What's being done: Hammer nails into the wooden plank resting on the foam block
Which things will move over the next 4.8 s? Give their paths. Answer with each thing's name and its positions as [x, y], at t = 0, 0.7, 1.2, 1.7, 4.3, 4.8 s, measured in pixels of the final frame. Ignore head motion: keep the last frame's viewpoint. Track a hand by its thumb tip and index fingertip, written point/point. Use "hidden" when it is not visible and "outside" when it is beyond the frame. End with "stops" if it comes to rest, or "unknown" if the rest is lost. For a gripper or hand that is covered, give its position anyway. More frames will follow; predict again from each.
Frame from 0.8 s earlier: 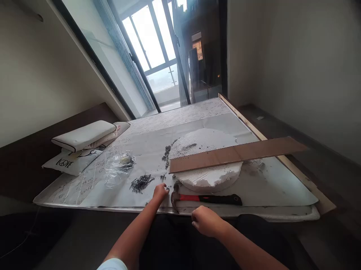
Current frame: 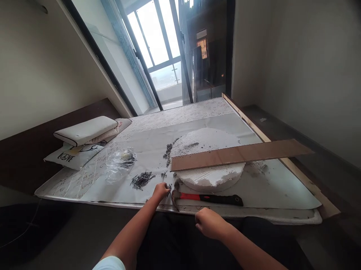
small metal nail: hidden [166, 186] [162, 180] [164, 176] [166, 157] [169, 158]
left hand: [168, 190]/[168, 190] [165, 191]/[167, 187] [163, 184]/[164, 179] [166, 178]/[168, 178] [167, 156]/[170, 157] [170, 157]/[172, 160]
right hand: [198, 226]/[198, 228] [204, 224]/[203, 227] [231, 213]/[222, 196] [227, 210]/[217, 196] unknown

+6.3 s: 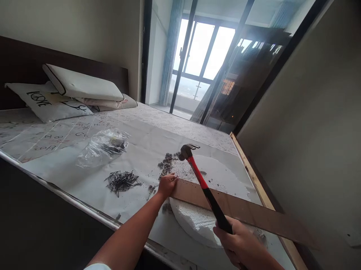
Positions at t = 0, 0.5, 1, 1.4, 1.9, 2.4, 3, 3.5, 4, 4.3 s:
red and black claw hammer: [207, 192] [200, 203] [205, 195] [207, 192] [202, 198] [201, 203] [208, 195] [201, 204] [200, 204] [198, 207]
left hand: [178, 178]/[180, 180] [177, 179]/[180, 181] [177, 179]/[180, 181] [178, 178]/[180, 180] [177, 179]/[179, 181] [177, 179]/[180, 180] [178, 179]/[180, 179] [178, 179]/[180, 180] [174, 180]/[178, 174] [169, 178]/[171, 174]
right hand: [209, 230]/[219, 235] [208, 237]/[216, 236] [208, 232]/[217, 234] [210, 230]/[219, 232] [210, 236]/[216, 234] [210, 236]/[216, 235] [212, 234]/[218, 233] [213, 235]/[218, 233] [212, 243]/[215, 238] [209, 245]/[211, 239]

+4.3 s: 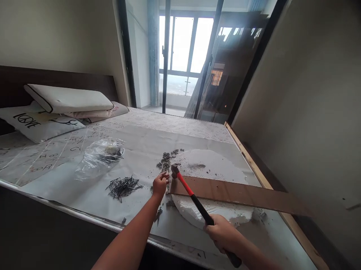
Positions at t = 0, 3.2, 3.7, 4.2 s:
left hand: [166, 178]/[168, 173] [180, 172]/[182, 173] [180, 172]/[181, 174] [179, 174]/[181, 178]

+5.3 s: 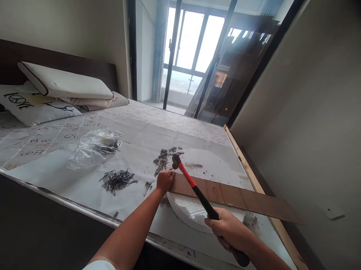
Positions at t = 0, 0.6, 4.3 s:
red and black claw hammer: [200, 194] [209, 184] [207, 210]
left hand: [175, 173]/[177, 176] [174, 173]/[178, 175] [151, 189]/[153, 183]
right hand: [205, 220]/[214, 221] [209, 216]/[217, 218] [280, 231]/[275, 231]

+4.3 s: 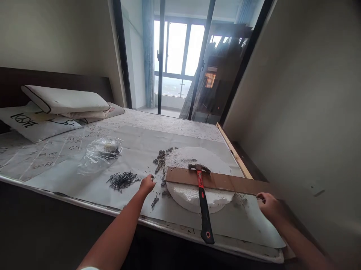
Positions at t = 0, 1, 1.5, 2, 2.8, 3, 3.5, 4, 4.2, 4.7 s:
red and black claw hammer: [202, 197] [206, 189] [204, 188] [201, 188] [197, 173] [193, 179] [194, 179] [195, 180] [192, 182] [193, 183]
small metal nail: [153, 178] [175, 163] [175, 165] [175, 165] [173, 167] [172, 169] [173, 167] [173, 170] stops
left hand: [153, 184]/[154, 179] [176, 163]/[177, 164] [176, 163]/[175, 168] [176, 164]/[177, 166] [174, 167]/[176, 169] [173, 168]/[176, 170] [174, 169]/[176, 171] [173, 170]/[176, 170] [169, 171]/[173, 164] [164, 167]/[167, 162]
right hand: [259, 203]/[256, 204] [207, 210]/[210, 218] unknown

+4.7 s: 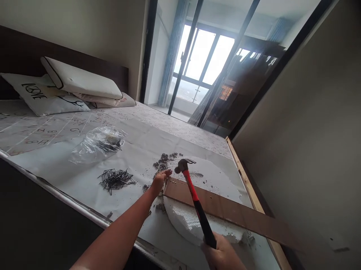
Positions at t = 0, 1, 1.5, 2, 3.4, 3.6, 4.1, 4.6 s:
red and black claw hammer: [198, 205] [218, 231] [217, 233] [218, 230] [216, 221] [218, 219] [211, 208] [211, 198]
left hand: [167, 175]/[171, 171] [143, 206]/[143, 208] [144, 216]/[146, 216] unknown
right hand: [203, 249]/[207, 250] [221, 261]/[219, 266] [217, 259]/[214, 263] [217, 257]/[214, 262] [220, 258]/[218, 265] [221, 254]/[222, 266] [216, 247]/[226, 255] [216, 243]/[223, 244]

